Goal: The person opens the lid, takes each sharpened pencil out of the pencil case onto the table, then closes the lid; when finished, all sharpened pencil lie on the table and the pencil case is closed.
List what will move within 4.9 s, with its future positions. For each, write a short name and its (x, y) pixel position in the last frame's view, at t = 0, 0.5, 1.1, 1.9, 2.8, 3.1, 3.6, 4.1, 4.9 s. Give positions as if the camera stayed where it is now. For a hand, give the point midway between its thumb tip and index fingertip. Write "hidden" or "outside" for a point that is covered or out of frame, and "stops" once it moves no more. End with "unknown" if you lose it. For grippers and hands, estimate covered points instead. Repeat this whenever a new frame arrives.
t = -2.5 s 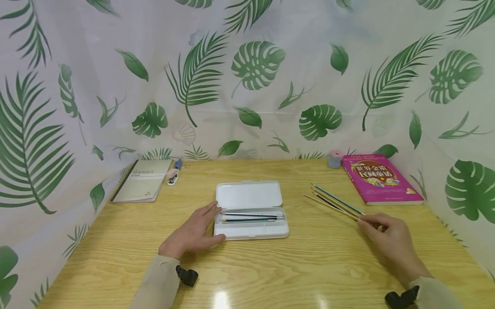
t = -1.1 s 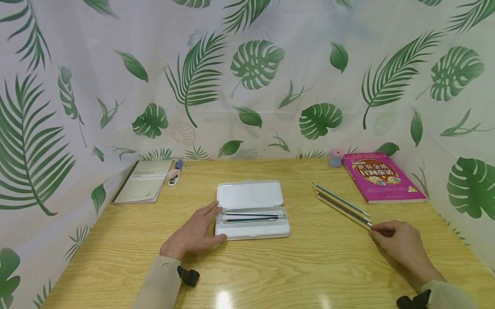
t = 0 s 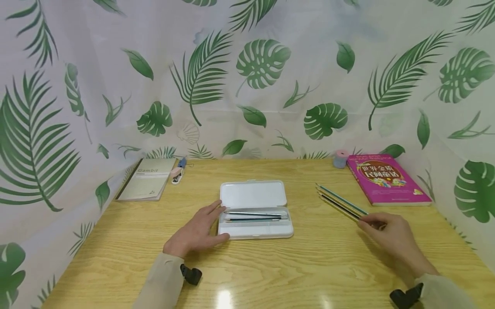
teal pencil: (255, 215) (255, 215) (255, 215) (256, 215) (257, 217) (258, 217) (260, 218) (261, 218) (280, 212)
right hand: (356, 216) (326, 211) (288, 210) (282, 212) (284, 216) (286, 216) (288, 216) (291, 214) (310, 214)

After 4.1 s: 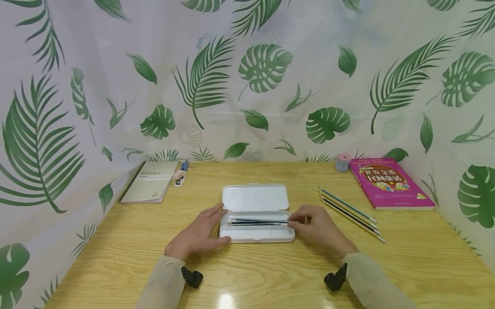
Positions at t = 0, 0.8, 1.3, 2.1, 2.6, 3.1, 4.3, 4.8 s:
teal pencil: (262, 221) (282, 215) (329, 216) (357, 225) (358, 225) (356, 226) (346, 224) (346, 224)
right hand: (293, 217) (312, 217) (351, 221) (375, 232) (376, 236) (375, 234) (344, 221) (314, 216)

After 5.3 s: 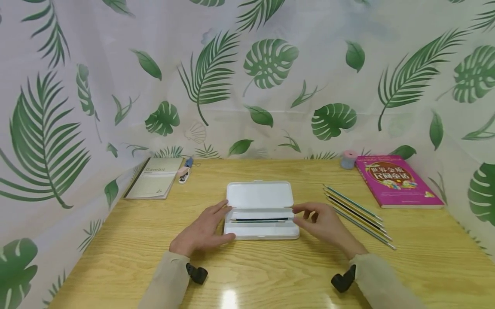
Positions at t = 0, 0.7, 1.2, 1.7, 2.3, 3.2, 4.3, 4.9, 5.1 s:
dark green pencil: (260, 220) (260, 220) (260, 219) (262, 216) (264, 219) (263, 217) (286, 212) (334, 216) (347, 220)
right hand: (296, 210) (289, 213) (288, 214) (289, 216) (290, 218) (292, 216) (314, 215) (358, 224) (368, 228)

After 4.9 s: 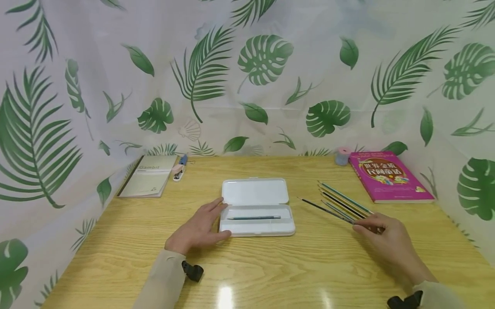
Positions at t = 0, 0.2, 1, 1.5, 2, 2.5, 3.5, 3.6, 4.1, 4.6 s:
dark green pencil: (329, 212) (341, 216) (354, 224) stops
right hand: (351, 219) (361, 223) (374, 233) (373, 235) (373, 235) (373, 234) (330, 214) (324, 212) (303, 209) (284, 213)

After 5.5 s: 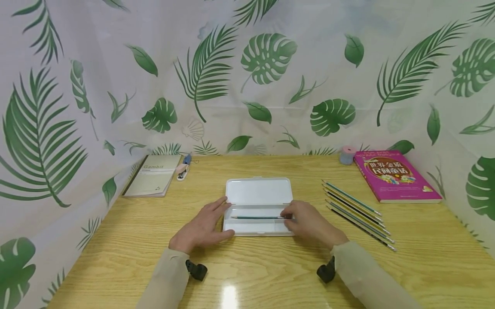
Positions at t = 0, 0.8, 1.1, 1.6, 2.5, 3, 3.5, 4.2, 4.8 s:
red pencil: (261, 218) (265, 218) (265, 218) (267, 216) (277, 212) (300, 213) (338, 217) (365, 230) (363, 232)
right hand: (288, 214) (289, 216) (289, 214) (291, 214) (302, 213) (324, 216) (357, 224) (384, 238) (383, 244)

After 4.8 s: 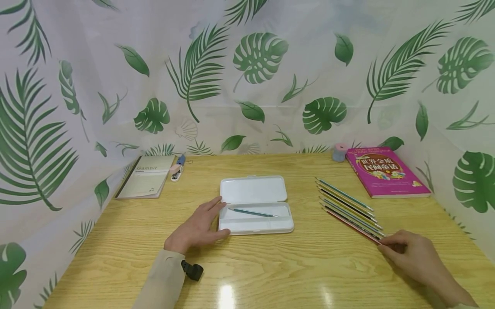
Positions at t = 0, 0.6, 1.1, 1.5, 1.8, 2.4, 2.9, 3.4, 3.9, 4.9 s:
right hand: (374, 239) (374, 239) (371, 234) (356, 227) (346, 223) (317, 210) (290, 206) (276, 208) (274, 211) (281, 214)

